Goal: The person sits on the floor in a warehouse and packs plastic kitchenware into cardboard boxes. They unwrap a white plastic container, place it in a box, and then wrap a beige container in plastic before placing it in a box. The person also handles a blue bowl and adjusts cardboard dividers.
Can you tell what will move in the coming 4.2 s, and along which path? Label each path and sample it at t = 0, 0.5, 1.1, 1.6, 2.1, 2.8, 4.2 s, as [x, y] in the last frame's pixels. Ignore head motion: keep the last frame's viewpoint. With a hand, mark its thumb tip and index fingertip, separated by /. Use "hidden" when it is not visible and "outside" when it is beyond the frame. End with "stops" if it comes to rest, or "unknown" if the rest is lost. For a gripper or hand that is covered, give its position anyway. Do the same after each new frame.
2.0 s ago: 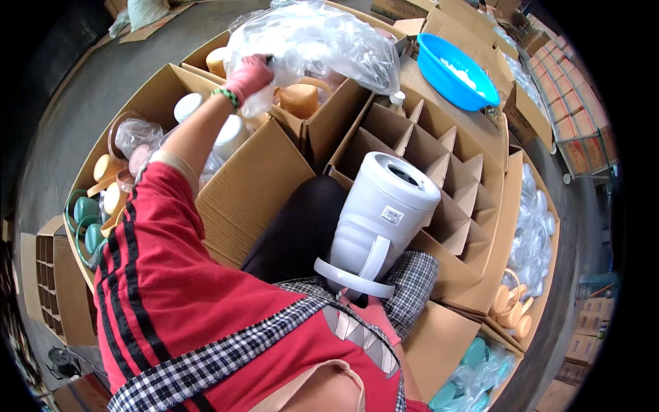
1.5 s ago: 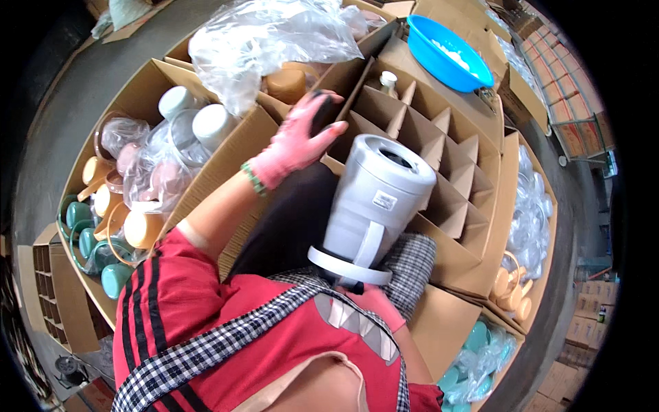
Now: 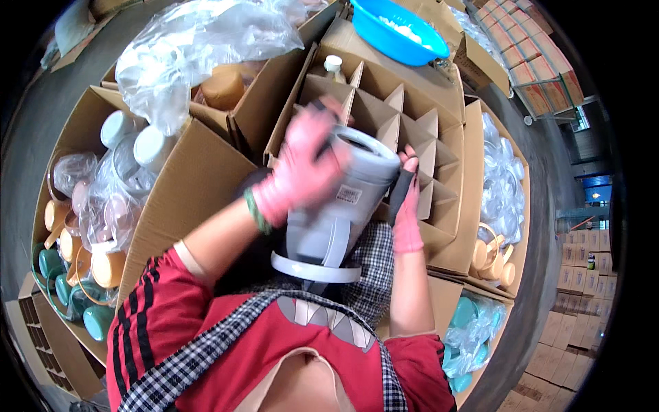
round grey thermos base cap: [358, 147] [402, 112] [353, 65] [287, 63] [287, 70] [270, 84] [248, 136]
silver glass thermos liner: [333, 70] [333, 70] [333, 70] hidden hidden [366, 45] [337, 148]
left hand: [347, 164]/[348, 134] [364, 168]/[378, 106] [350, 92]/[332, 82] [296, 74]/[281, 80] [291, 74]/[280, 81] [267, 78]/[285, 73] [288, 125]/[305, 116]
right hand: [402, 158]/[390, 148] [497, 145]/[464, 98] [364, 64]/[368, 78] [347, 22]/[349, 38] [325, 77]/[336, 65] [420, 48]/[433, 46] [359, 171]/[352, 138]

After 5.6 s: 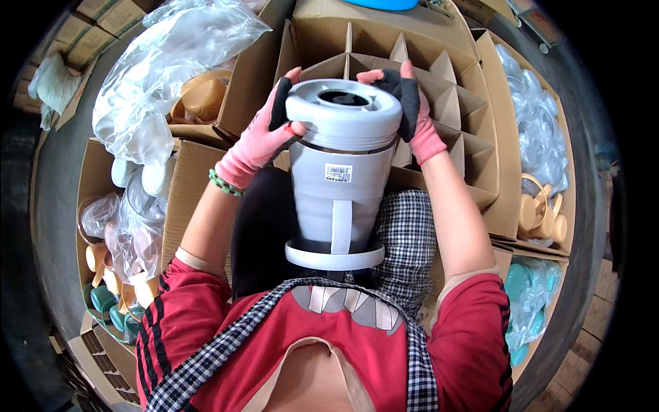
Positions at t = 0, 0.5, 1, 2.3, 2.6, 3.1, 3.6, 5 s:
round grey thermos base cap: [344, 106] [344, 117] [340, 119] [324, 122] [332, 124] [336, 129] [353, 165] [303, 143]
clear plastic bag: [170, 70] [170, 70] [170, 70] [170, 70] [170, 70] [170, 70] [170, 70] [154, 74]
left hand: [307, 128]/[297, 70] [298, 120]/[309, 102] [300, 89]/[320, 99] [286, 94]/[305, 98] [298, 99]/[311, 100] [301, 99]/[311, 116] [300, 105]/[324, 110] [144, 151]/[145, 145]
right hand: [410, 60]/[366, 74] [397, 88]/[371, 103] [390, 97]/[371, 94] [385, 117]/[368, 105] [382, 107]/[363, 103] [384, 123]/[371, 113] [384, 148]/[380, 112] [332, 162]/[330, 145]

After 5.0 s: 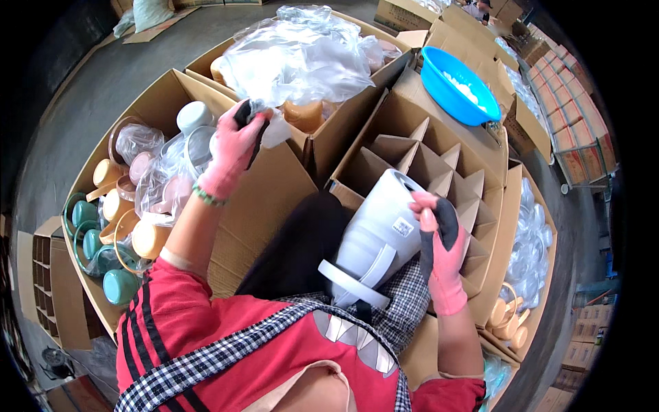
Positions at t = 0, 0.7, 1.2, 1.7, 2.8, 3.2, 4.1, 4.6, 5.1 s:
grey plastic thermos body with handles: [376, 239] [352, 259] hidden hidden hidden hidden [415, 260] [416, 263] [405, 255]
round grey thermos base cap: [406, 190] hidden hidden hidden hidden hidden [428, 215] [430, 217] [427, 211]
clear plastic bag: [293, 64] [346, 212] [374, 230] [395, 268] [371, 271] [372, 299] [300, 228] [295, 169] [341, 215]
left hand: [262, 116]/[263, 112] [254, 144]/[265, 132] [239, 280]/[274, 241] [265, 317]/[271, 257] [13, 257]/[109, 1] [211, 341]/[242, 213] [330, 348]/[369, 276] outside [302, 233]/[315, 168]
right hand: [420, 210]/[418, 200] [372, 238]/[356, 221] [352, 274]/[350, 258] [377, 290]/[379, 275] [385, 292]/[374, 262] [369, 309]/[370, 277] [353, 284]/[339, 259] [343, 312]/[336, 290] [352, 301]/[365, 274]

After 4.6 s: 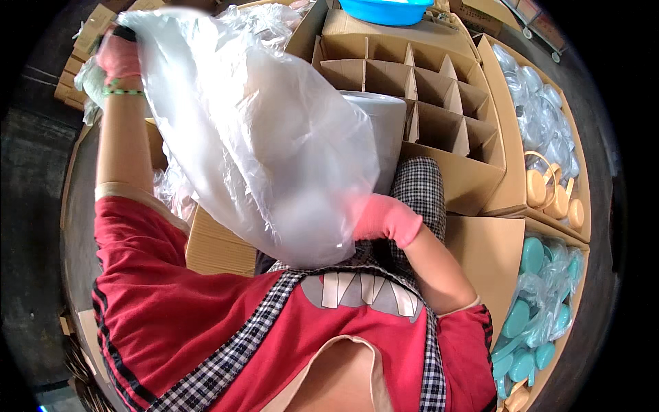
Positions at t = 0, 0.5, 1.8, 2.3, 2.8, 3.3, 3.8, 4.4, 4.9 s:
grey plastic thermos body with handles: [376, 149] [358, 147] [349, 143] [349, 143] [349, 143] [357, 149] [387, 146] [298, 155] [311, 164]
round grey thermos base cap: [373, 103] [366, 99] [360, 100] [360, 100] [360, 100] [370, 102] [475, 112] hidden hidden
clear plastic bag: [263, 139] [291, 142] [271, 130] [359, 28] [357, 96] [352, 111] [438, 109] [332, 186] [349, 175]
grey thermos cup lid: hidden [326, 234] [296, 228] [296, 228] [296, 228] [296, 228] [237, 256] [167, 88] [226, 103]
left hand: [90, 30]/[102, 19] [230, 167]/[225, 118] [228, 132]/[230, 122] [294, 46]/[285, 27] [316, 153]/[322, 149] [302, 194]/[310, 191] [200, 253]/[250, 217] [206, 110]/[154, 71] [245, 148]/[223, 76]
right hand: [337, 235]/[324, 217] [339, 219]/[345, 190] [354, 196]/[363, 162] [432, 46]/[430, 26] [411, 178]/[410, 168] [367, 198]/[362, 194] [473, 120]/[481, 95] [358, 168]/[373, 142] [368, 188]/[381, 156]

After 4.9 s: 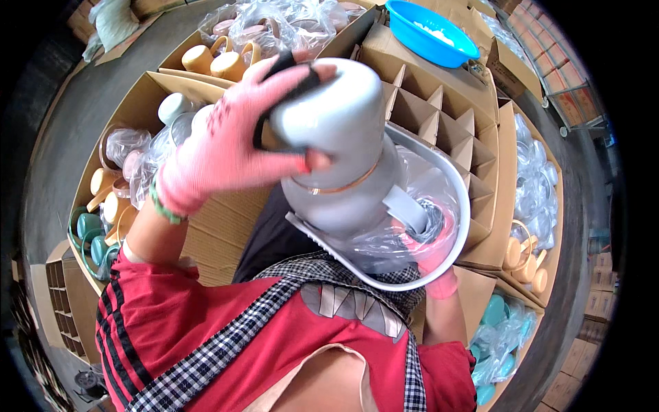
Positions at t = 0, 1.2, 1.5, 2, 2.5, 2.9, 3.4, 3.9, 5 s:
grey plastic thermos body with handles: [360, 196] [366, 174] [343, 74] [133, 73] [148, 109] [144, 122] stops
round grey thermos base cap: hidden [325, 235] [334, 195] [144, 113] hidden hidden hidden hidden hidden
clear plastic bag: [396, 221] [339, 209] [336, 117] [129, 95] [149, 125] [139, 130] stops
grey thermos cup lid: [332, 111] [428, 61] hidden [125, 18] [135, 76] [149, 103] stops
left hand: [316, 164]/[327, 72] [232, 157]/[238, 114] [197, 177]/[175, 154] [210, 187]/[196, 177] [213, 191]/[198, 180] [211, 191]/[199, 181] [197, 193]/[184, 173] [221, 183]/[213, 160] [337, 239]/[349, 213]
right hand: [393, 229]/[415, 203] [466, 210]/[461, 169] outside [150, 75]/[155, 70] [156, 106]/[170, 101] [156, 135]/[157, 147] [221, 184]/[229, 177] [381, 215]/[412, 195] outside

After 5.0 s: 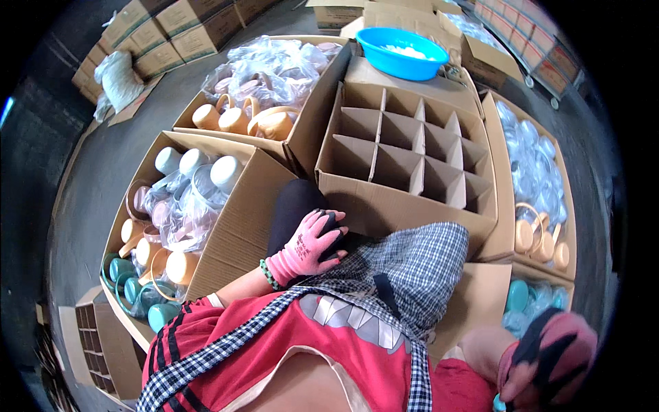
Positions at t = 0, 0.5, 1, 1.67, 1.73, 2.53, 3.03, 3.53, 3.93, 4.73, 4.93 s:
blue plastic bowl: [402, 54] [402, 54] [402, 54] [402, 54] [402, 54] [408, 45] [403, 40] stops
cardboard box with dividers: [407, 149] [408, 148] [406, 158] [402, 155] [404, 152] [392, 150] [398, 144] [411, 160] [402, 173] [403, 157] [403, 159]
left hand: [341, 254]/[347, 230] [394, 187]/[394, 170] [398, 209]/[397, 197] [405, 207]/[407, 194] [403, 207]/[406, 195] [385, 186]/[390, 183] [382, 197]/[383, 185] [367, 208]/[367, 205] [355, 259]/[358, 251] [362, 250]/[362, 241] [353, 241]/[353, 240]
right hand: outside/[533, 403] [593, 328]/[589, 314] [575, 201]/[550, 184] [451, 177]/[406, 175] [426, 149]/[395, 155] [418, 55]/[417, 57] [398, 124]/[402, 123] [404, 220]/[409, 212] [398, 272]/[402, 264] [449, 235]/[461, 222] [456, 211]/[472, 189]

